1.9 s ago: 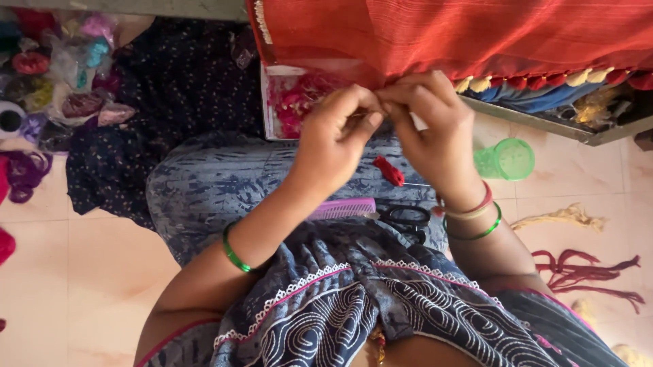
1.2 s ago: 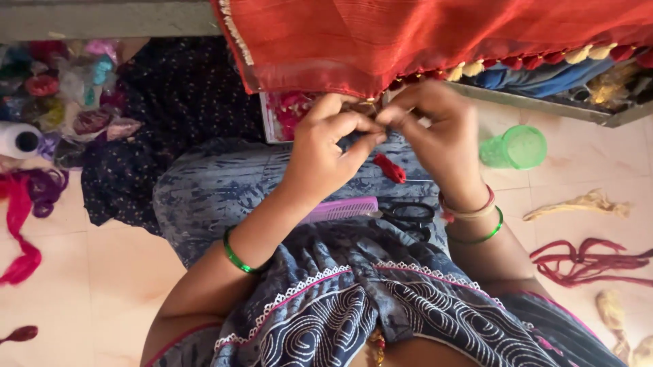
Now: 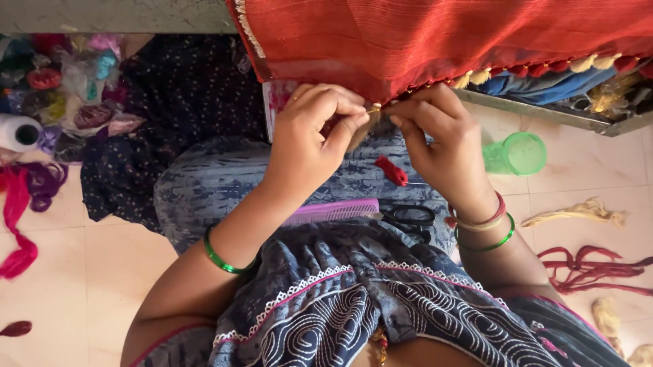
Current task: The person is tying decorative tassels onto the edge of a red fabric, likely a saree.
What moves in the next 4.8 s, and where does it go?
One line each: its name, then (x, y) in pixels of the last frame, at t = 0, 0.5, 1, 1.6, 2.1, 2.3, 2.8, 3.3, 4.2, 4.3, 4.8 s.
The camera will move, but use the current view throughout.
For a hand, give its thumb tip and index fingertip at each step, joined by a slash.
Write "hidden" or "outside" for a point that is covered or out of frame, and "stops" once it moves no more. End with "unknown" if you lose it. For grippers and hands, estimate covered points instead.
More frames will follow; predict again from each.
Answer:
red saree with tassels: (423, 37) (425, 33) (411, 38) (406, 40) (424, 41) (424, 38) (407, 39) (385, 31) stops
black-handled scissors: (400, 217) (400, 217) (400, 217) (400, 217) (400, 217) (400, 217) (400, 217) (397, 228) (436, 182) (429, 175) (439, 159)
golden thread bundle with needle: (365, 127) (361, 136) hidden hidden (369, 131) (364, 137) (362, 109) (341, 92) (332, 94) (333, 87) (321, 100)
left hand: (361, 113)/(355, 109) (356, 105)/(351, 109) (379, 115)/(379, 111) (366, 106)/(357, 104) (376, 120)/(372, 118) (357, 100)/(348, 105) (357, 120)/(355, 113) (343, 88)/(337, 89) (335, 67)/(328, 72) (331, 68)/(322, 76) (312, 49)/(306, 51)
right hand: (401, 119)/(395, 112) (407, 116)/(391, 106) (398, 100)/(396, 93) (385, 105)/(375, 92) (404, 113)/(406, 109) (411, 108)/(419, 105) (372, 134)/(368, 130) (424, 264)/(415, 248) (447, 235)/(446, 222) (442, 221)/(442, 210) (442, 197)/(451, 191)

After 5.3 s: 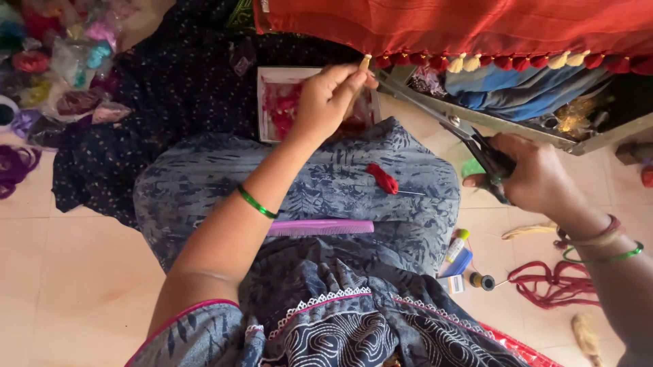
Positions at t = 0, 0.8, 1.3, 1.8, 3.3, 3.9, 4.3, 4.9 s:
red saree with tassels: (444, 25) (444, 25) (444, 25) hidden (463, 63) (487, 69) (495, 61) (492, 44)
black-handled scissors: (459, 131) (445, 115) (431, 182) (399, 237) stops
golden thread bundle with needle: (356, 90) (361, 82) (307, 136) (275, 193) (361, 142) (387, 132) (432, 120) (379, 131)
left hand: (365, 75)/(373, 78) (360, 85)/(367, 83) (303, 132)/(315, 136) (261, 221)/(274, 226) (377, 101)/(380, 100) (390, 106)/(392, 113) (394, 108)/(394, 125) (387, 89)/(397, 113)
right hand: (466, 184)/(490, 156) (453, 160)/(484, 136) (449, 214)/(454, 194) (355, 181)/(349, 176) (389, 117)/(386, 116) (397, 113)/(397, 114) (447, 119)/(456, 113) (416, 100)/(425, 88)

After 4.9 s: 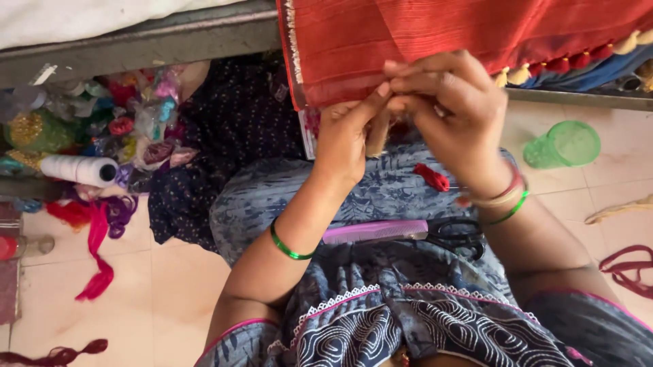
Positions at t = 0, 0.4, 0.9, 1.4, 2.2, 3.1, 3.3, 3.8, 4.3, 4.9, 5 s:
red saree with tassels: (434, 36) (467, 14) (446, 33) (482, 1) (450, 34) (439, 45) (434, 46) (422, 53) (422, 62) (416, 55) (417, 52)
golden thread bundle with needle: (377, 133) (386, 141) (395, 144) (419, 139) (417, 132) (408, 119) (417, 150) (452, 71) (479, 132) (375, 140) (377, 123)
left hand: (382, 89)/(399, 110) (395, 104)/(397, 125) (407, 118)/(416, 133) (400, 126)/(414, 137) (407, 119)/(422, 134) (394, 100)/(418, 110) (394, 100)/(416, 109) (381, 103)/(393, 123) (390, 129)/(395, 119) (374, 117)/(388, 123) (375, 120)/(387, 122)
right hand: (402, 96)/(404, 85) (410, 74)/(412, 59) (447, 84)/(445, 62) (454, 134)/(457, 99) (452, 100)/(458, 108) (450, 86)/(469, 88) (447, 88)/(468, 90) unknown

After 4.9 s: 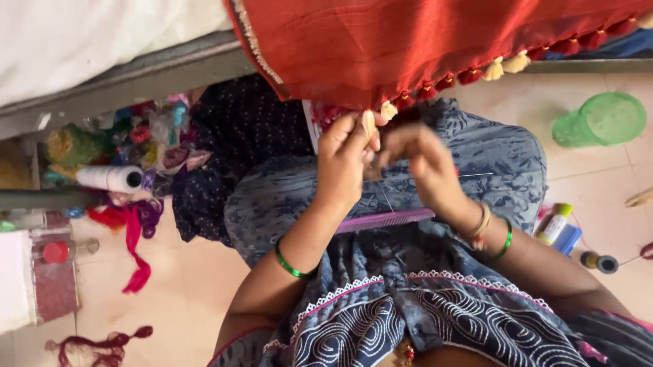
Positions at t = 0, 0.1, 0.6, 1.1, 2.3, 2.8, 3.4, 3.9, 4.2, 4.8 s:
red saree with tassels: (408, 43) (410, 39) (383, 71) hidden (393, 48) (376, 49) (392, 50) (388, 52) (382, 54) (379, 56)
pink comb: (385, 219) (385, 219) (385, 219) (381, 217) (462, 104) (475, 84) (466, 117) (476, 102) (466, 102) (466, 86)
golden thread bundle with needle: (369, 138) (371, 120) (390, 137) (378, 107) (377, 109) (379, 133) (380, 120) (382, 106) (381, 109) (383, 131)
left hand: (367, 114)/(382, 118) (369, 117)/(383, 118) (377, 94)/(375, 102) (384, 81)/(380, 87) (383, 87)/(394, 96) (383, 86)/(389, 101) (381, 82)/(388, 86) (383, 78)/(394, 87) (382, 78)/(390, 84) (381, 85)/(391, 89)
right hand: (403, 167)/(381, 152) (405, 114)/(390, 115) (390, 105)/(383, 122) (387, 214)/(392, 211) (448, 108)/(430, 101) (442, 103)/(430, 93) (443, 114)/(427, 112) (445, 107)/(430, 107) (441, 102)/(427, 96) (438, 96)/(425, 92)

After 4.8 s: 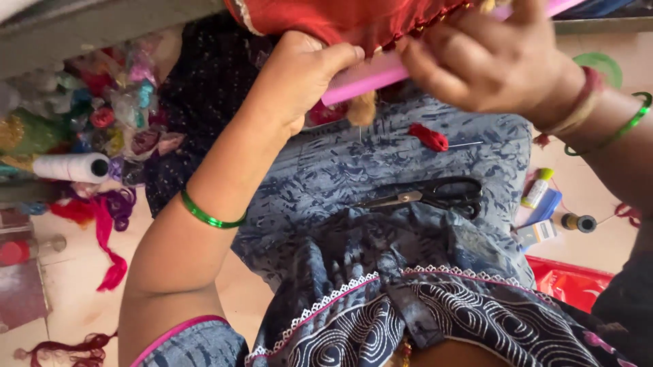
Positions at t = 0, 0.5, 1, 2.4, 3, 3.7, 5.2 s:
red saree with tassels: (352, 18) (351, 15) (391, 7) outside (392, 6) (381, 2) outside
pink comb: (454, 49) (370, 182) (385, 202) stops
golden thread bundle with needle: (361, 107) (361, 89) (375, 102) (381, 118) (393, 123) (361, 98) (383, 129)
left hand: (357, 54)/(369, 58) (360, 69)/(372, 83) (371, 82)/(382, 81) (379, 80)/(382, 87) (368, 103)/(381, 97) (360, 87)/(376, 94) (375, 104)/(380, 108)
right hand: (421, 63)/(407, 59) (382, 189)/(374, 160) (391, 67)/(388, 78) (396, 90)/(384, 110) (414, 139)/(397, 162) (376, 109)/(355, 108) (388, 108)/(375, 121)

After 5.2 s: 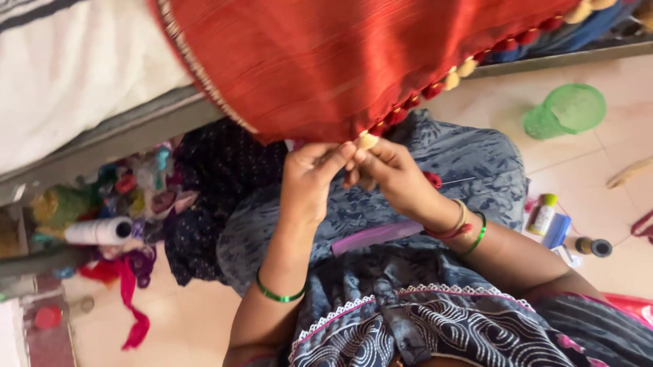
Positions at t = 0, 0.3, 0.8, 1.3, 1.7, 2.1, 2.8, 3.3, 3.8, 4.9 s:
red saree with tassels: (337, 59) (329, 53) (323, 53) (324, 51) (331, 54) (349, 70) (350, 74) (351, 75) (339, 67) (345, 52)
golden thread bundle with needle: (359, 168) (360, 156) (343, 167) (339, 146) (349, 148) (330, 137) (338, 155) (345, 151) (327, 169) (323, 163)
left hand: (349, 147)/(355, 150) (338, 139)/(343, 139) (330, 140)/(331, 138) (332, 136)/(333, 132) (336, 134)/(342, 137) (315, 127)/(322, 126) (333, 132)/(340, 135) (332, 131)/(344, 131) (333, 143)/(336, 159) (312, 131)/(323, 126)
right hand: (362, 150)/(352, 161) (447, 100)/(439, 90) unknown

